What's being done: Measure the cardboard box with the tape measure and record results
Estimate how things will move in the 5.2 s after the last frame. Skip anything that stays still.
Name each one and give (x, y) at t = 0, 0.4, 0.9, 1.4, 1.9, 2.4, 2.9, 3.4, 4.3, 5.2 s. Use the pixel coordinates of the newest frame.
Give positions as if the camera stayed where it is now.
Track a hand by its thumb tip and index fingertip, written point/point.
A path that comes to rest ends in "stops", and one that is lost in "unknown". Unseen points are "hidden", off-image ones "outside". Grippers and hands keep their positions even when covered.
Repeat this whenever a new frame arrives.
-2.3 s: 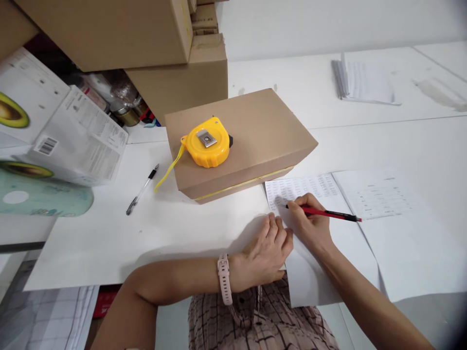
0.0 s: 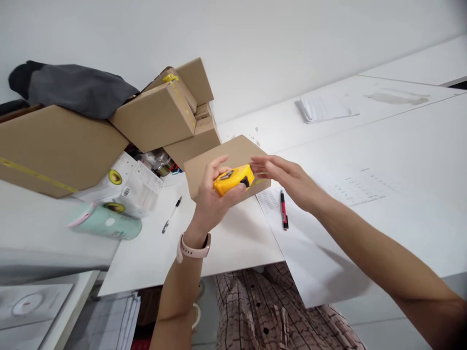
yellow tape measure: (233, 180) (211, 188) (163, 190) (169, 186) (168, 186) (251, 242) (255, 223) (241, 241) (187, 201) (242, 229)
small cardboard box with yellow tape: (225, 167) (225, 167) (225, 167) (225, 167) (225, 167) (225, 167) (225, 167) (225, 167) (233, 169) (228, 157)
left hand: (241, 186)/(225, 160) (217, 190)/(200, 167) (163, 181)/(158, 180) (168, 177)/(167, 178) (169, 180)/(167, 180) (249, 246)/(251, 224) (241, 218)/(254, 209) (233, 238)/(240, 220) (186, 192)/(188, 185) (246, 224)/(247, 212)
right hand: (267, 165)/(253, 168) (236, 154)/(234, 157) (251, 138)/(252, 134) (244, 147)/(247, 148) (247, 147)/(254, 154) (208, 142)/(217, 148) (209, 149)/(219, 155) (213, 127)/(216, 139) (242, 125)/(255, 142) (222, 123)/(232, 134)

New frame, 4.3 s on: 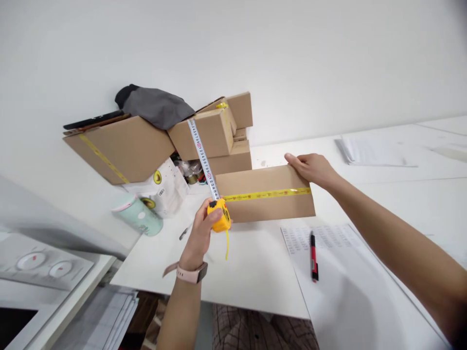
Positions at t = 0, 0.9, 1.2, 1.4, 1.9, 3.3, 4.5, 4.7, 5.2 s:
yellow tape measure: (219, 215) (270, 262) (269, 269) (269, 271) (274, 273) (281, 307) (242, 257) stops
red and black pen: (314, 257) (314, 257) (314, 257) (314, 257) (314, 257) (314, 257) (327, 247) (327, 248) (332, 249)
small cardboard box with yellow tape: (265, 193) (259, 180) (259, 180) (260, 181) (260, 181) (259, 200) stops
left hand: (224, 207)/(223, 200) (279, 259)/(276, 243) (278, 268)/(276, 250) (279, 271)/(276, 251) (285, 279)/(277, 256) (292, 332)/(261, 262) (333, 325)/(309, 267) stops
right hand: (284, 155)/(294, 172) (264, 148)/(269, 159) (260, 149)/(271, 161) (257, 152)/(271, 160) (257, 153)/(271, 161) (304, 265)/(298, 260) (301, 238)/(305, 245) (299, 240)/(308, 247) (302, 240)/(315, 252)

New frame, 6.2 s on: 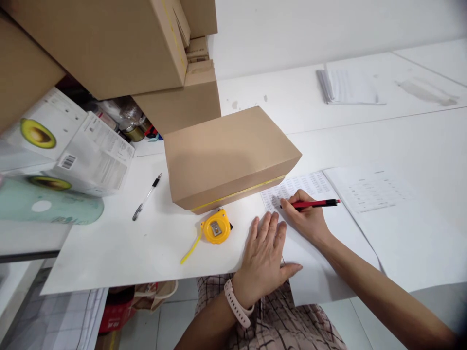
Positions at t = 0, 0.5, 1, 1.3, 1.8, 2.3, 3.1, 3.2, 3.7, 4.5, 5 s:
yellow tape measure: (216, 227) (216, 227) (216, 227) (216, 227) (216, 227) (216, 223) (244, 264) (211, 249) (122, 179) (150, 160) (219, 247)
red and black pen: (311, 204) (312, 204) (313, 203) (315, 203) (313, 203) (312, 220) (308, 222) stops
right hand: (282, 200)/(293, 210) (283, 199)/(294, 209) (283, 199)/(294, 208) (284, 197)/(295, 208) (284, 196)/(296, 207) (316, 215)/(297, 203) (298, 250)/(286, 240) (326, 217)/(319, 212) (290, 107)/(298, 109) (266, 122)/(275, 137) (267, 61)/(269, 84)

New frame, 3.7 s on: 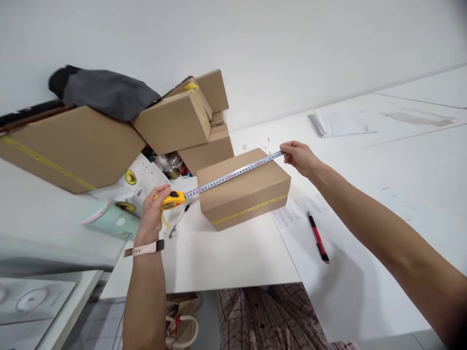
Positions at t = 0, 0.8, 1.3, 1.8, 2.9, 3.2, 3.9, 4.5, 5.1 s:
yellow tape measure: (172, 200) (188, 188) (236, 249) (279, 238) (214, 259) (216, 232) (294, 270) (303, 277) (304, 286)
small cardboard box with yellow tape: (244, 189) (244, 189) (244, 189) (244, 189) (244, 189) (260, 185) (272, 175) stops
left hand: (172, 188)/(170, 187) (187, 177)/(187, 179) (237, 239)/(241, 220) (264, 218)/(276, 218) (213, 252)/(206, 234) (214, 229)/(213, 207) (302, 289)/(287, 242) (315, 300)/(301, 259) (326, 323)/(304, 266)
right hand: (279, 147)/(285, 148) (265, 158)/(274, 167) (257, 129)/(261, 138) (230, 157)/(239, 160) (294, 152)/(288, 160) (289, 153)/(288, 149) (291, 143)/(278, 144) (290, 146)/(269, 144) (283, 151)/(275, 141)

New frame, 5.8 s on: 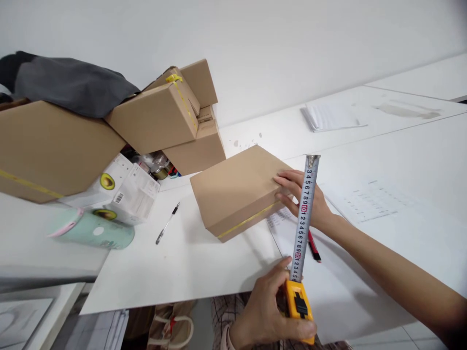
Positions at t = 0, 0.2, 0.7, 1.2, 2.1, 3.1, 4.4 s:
yellow tape measure: (299, 310) (299, 314) (284, 292) (246, 184) (260, 165) (265, 164) (265, 164)
red and black pen: (312, 243) (312, 243) (312, 243) (306, 236) (305, 245) (325, 233) (309, 219)
small cardboard box with yellow tape: (242, 193) (244, 190) (244, 190) (244, 190) (258, 175) (267, 171) (267, 171)
left hand: (325, 340)/(306, 291) (327, 349)/(306, 298) (306, 324)/(264, 248) (254, 192)/(248, 169) (275, 181)/(267, 157) (299, 296)/(285, 245) (304, 270)/(288, 245)
right hand: (281, 189)/(274, 180) (350, 153)/(309, 154) (309, 254)/(296, 245) (297, 223)/(296, 213) (307, 239)/(300, 232) (306, 220)/(296, 213) (279, 217)/(290, 223)

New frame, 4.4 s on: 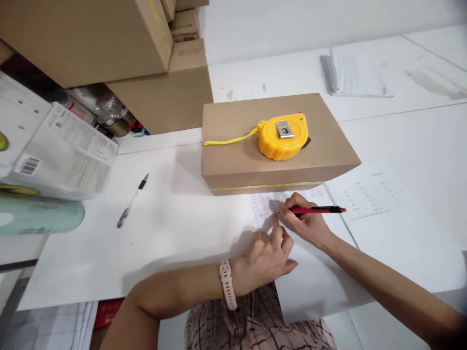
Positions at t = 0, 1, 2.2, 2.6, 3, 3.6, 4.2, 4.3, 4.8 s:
yellow tape measure: (283, 136) (283, 136) (283, 136) (283, 136) (283, 136) (283, 136) (284, 135) (291, 138) (291, 163)
red and black pen: (312, 210) (313, 212) (315, 210) (318, 209) (317, 210) (322, 233) (317, 240) stops
left hand: (295, 262)/(281, 234) (294, 257)/(280, 233) (295, 255)/(281, 232) (295, 256)/(280, 232) (295, 256)/(281, 233) (280, 232)/(280, 228) (299, 155)/(285, 106) (315, 156)/(293, 109) (331, 157)/(286, 112)
right hand: (279, 205)/(290, 213) (280, 207)/(290, 215) (282, 206)/(293, 214) (282, 205)/(293, 213) (283, 205)/(294, 213) (323, 222)/(305, 209) (345, 225)/(338, 212) (370, 226)/(369, 217) (464, 130)/(368, 140)

